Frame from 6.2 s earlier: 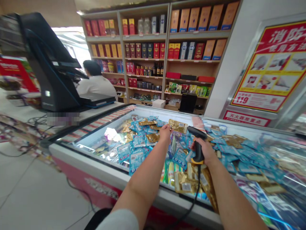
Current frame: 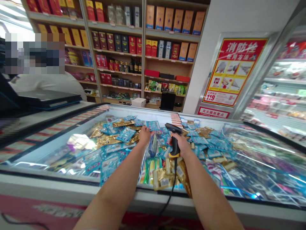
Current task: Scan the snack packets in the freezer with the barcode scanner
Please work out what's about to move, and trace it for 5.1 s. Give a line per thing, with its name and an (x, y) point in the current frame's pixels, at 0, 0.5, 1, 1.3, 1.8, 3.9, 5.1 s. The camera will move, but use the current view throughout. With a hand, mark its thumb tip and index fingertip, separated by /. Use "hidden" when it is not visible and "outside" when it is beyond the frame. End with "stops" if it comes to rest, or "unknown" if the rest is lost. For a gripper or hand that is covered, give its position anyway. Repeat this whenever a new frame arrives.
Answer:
blue snack packet: (153, 125) (156, 125) (156, 125) (154, 124) hidden (126, 136) (126, 136)
left hand: (151, 126)/(149, 129) (151, 127)/(151, 128) (151, 127)/(151, 128) (150, 127)/(149, 127) (136, 128)/(136, 126) (154, 131)/(152, 130) (152, 130)/(151, 127)

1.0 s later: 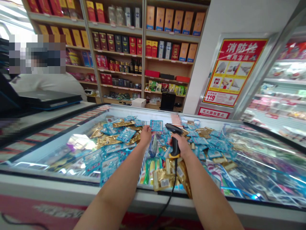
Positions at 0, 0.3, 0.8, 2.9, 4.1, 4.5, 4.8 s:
blue snack packet: (156, 125) (154, 125) hidden (126, 136) (126, 136) (126, 136) hidden
blue snack packet: hidden hidden hidden (157, 132) (156, 128) (153, 124) (144, 126)
left hand: (151, 127)/(151, 128) (150, 127)/(150, 127) (136, 128)/(136, 126) (154, 131)/(152, 130) (152, 131)/(151, 128) (145, 124)/(145, 119) (119, 128)/(115, 122)

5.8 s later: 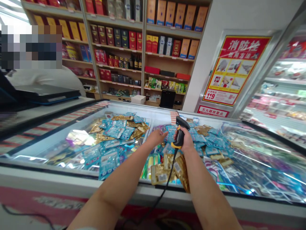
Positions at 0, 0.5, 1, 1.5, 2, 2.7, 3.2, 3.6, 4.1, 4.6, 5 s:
black and yellow barcode scanner: (180, 132) (177, 134) (174, 136) (174, 136) (174, 136) (174, 136) (176, 135) (174, 135) (174, 135) (172, 137) (172, 137)
blue snack packet: (168, 136) (155, 125) (155, 124) (155, 124) (140, 120) (134, 121) (137, 120) (138, 120) (138, 120) hidden hidden
blue snack packet: hidden hidden hidden hidden hidden hidden hidden hidden (150, 129) (155, 125) (155, 125)
left hand: (168, 133)/(163, 137) (152, 127)/(150, 126) (152, 126)/(150, 126) (151, 126)/(149, 126) (138, 123)/(140, 121) (130, 122)/(131, 121) unknown

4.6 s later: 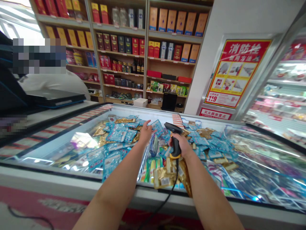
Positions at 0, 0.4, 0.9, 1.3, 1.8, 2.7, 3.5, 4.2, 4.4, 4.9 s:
black and yellow barcode scanner: (175, 139) (175, 140) (174, 141) (174, 141) (175, 140) (182, 135) (180, 136) (177, 139) stops
blue snack packet: (157, 127) (157, 127) (157, 125) (154, 130) (144, 125) (113, 121) hidden hidden hidden hidden
blue snack packet: hidden hidden hidden hidden hidden hidden (165, 137) (159, 127) (161, 127) (160, 130)
left hand: (152, 126)/(151, 121) (153, 126)/(152, 122) (152, 124)/(151, 119) (149, 125)/(149, 120) (141, 123)/(140, 117) (122, 125)/(117, 118) (162, 135)/(163, 134) (154, 130)/(152, 126) (156, 130)/(154, 126) (155, 132)/(153, 126)
right hand: (172, 134)/(171, 138) (171, 135)/(171, 139) (170, 135)/(169, 140) (171, 136)/(170, 139) (171, 134)/(171, 139) (181, 130)/(179, 132) (179, 132)/(178, 133) (174, 133)/(173, 136) stops

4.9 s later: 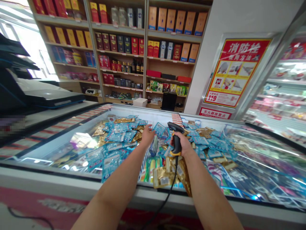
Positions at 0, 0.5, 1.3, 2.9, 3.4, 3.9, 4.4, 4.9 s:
black and yellow barcode scanner: (176, 138) (176, 138) (183, 134) (175, 139) stops
blue snack packet: (160, 130) (143, 123) (127, 125) hidden hidden hidden hidden hidden
blue snack packet: hidden hidden hidden (158, 127) (158, 127) (154, 125) (128, 121) hidden
left hand: (155, 131)/(153, 126) (141, 124)/(142, 120) (137, 123)/(139, 123) (153, 128)/(152, 127) (153, 128)/(152, 127) (150, 126)/(149, 125) (129, 123)/(117, 119) (131, 123)/(121, 119)
right hand: (174, 132)/(173, 135) (174, 133)/(173, 135) (182, 129)/(181, 131) (173, 133)/(172, 136) unknown

